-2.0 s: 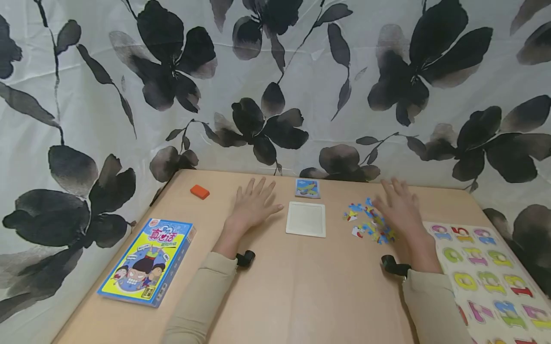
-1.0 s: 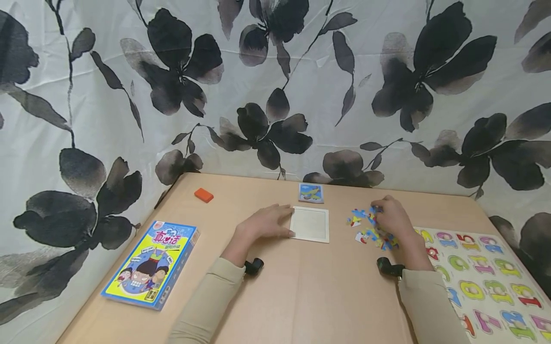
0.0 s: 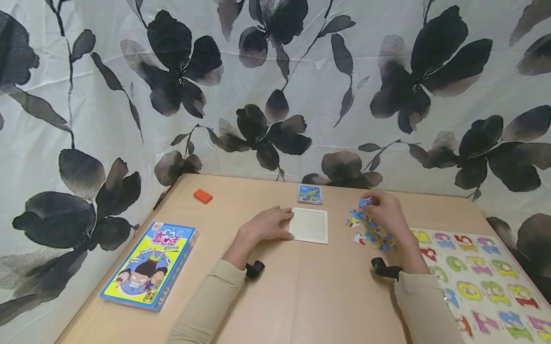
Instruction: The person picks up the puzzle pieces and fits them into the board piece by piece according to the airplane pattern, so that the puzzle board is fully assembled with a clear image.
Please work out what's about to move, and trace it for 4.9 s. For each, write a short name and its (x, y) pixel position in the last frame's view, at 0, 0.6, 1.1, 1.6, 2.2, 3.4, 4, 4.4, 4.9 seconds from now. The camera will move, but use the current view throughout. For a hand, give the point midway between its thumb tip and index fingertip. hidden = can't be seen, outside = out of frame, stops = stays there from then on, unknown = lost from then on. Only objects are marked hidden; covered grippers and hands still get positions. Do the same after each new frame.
blue corner puzzle piece: (365, 204) (320, 212) (299, 215) stops
right hand: (363, 202) (320, 210) (303, 213) (301, 215) (302, 216) (360, 214) (354, 212) stops

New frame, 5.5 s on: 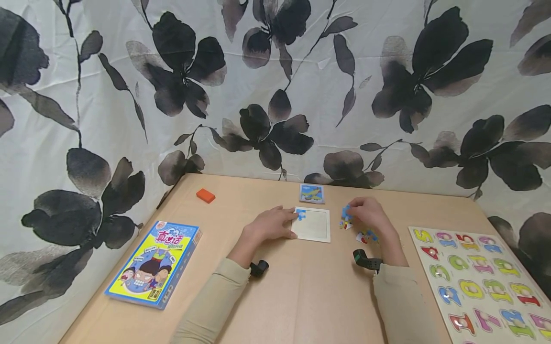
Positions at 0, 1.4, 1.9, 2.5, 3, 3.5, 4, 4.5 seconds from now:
blue edge puzzle piece: (346, 212) (307, 213) stops
right hand: (347, 210) (310, 214) stops

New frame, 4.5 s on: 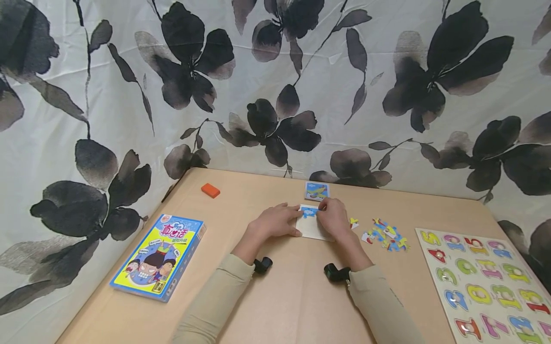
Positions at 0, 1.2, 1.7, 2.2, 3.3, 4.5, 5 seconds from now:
blue, yellow and red corner puzzle piece: (378, 224) (378, 224) (379, 222) (380, 219) (357, 209) (334, 208) (328, 212)
right hand: (318, 212) (335, 210) (382, 217) (381, 221) (350, 211) (333, 206) (328, 210)

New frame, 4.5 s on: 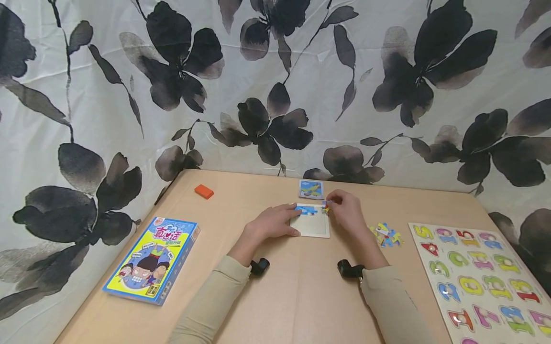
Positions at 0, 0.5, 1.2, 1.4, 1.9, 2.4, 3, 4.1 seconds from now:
blue, yellow and red corner puzzle piece: (327, 205) (321, 209) stops
right hand: (326, 203) (321, 208) (320, 210) (318, 212) (317, 216) (319, 215) (318, 216) (359, 217)

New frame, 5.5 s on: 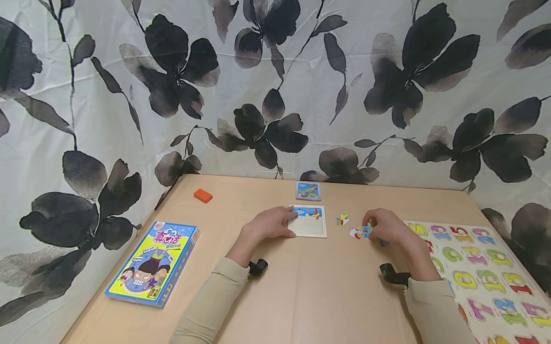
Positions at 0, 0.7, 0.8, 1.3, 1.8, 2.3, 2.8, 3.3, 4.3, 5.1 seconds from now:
blue puzzle piece with yellow patch: (366, 230) (335, 221) (325, 221) (303, 221) (296, 219) stops
right hand: (367, 233) (339, 219) (330, 219) (307, 222) (299, 220) (301, 220) (302, 221) (299, 223) (300, 222) (308, 221)

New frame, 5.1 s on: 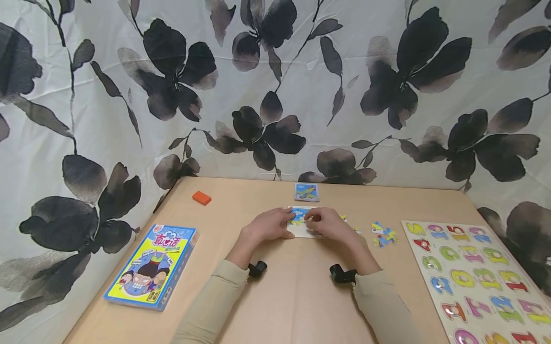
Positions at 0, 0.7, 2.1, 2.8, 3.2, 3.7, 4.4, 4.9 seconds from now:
yellow and blue puzzle piece: (389, 234) (389, 233) (372, 208) (329, 210) (313, 215) (304, 216) stops
right hand: (307, 222) (388, 233) (369, 212) (329, 211) (311, 215) (305, 216) stops

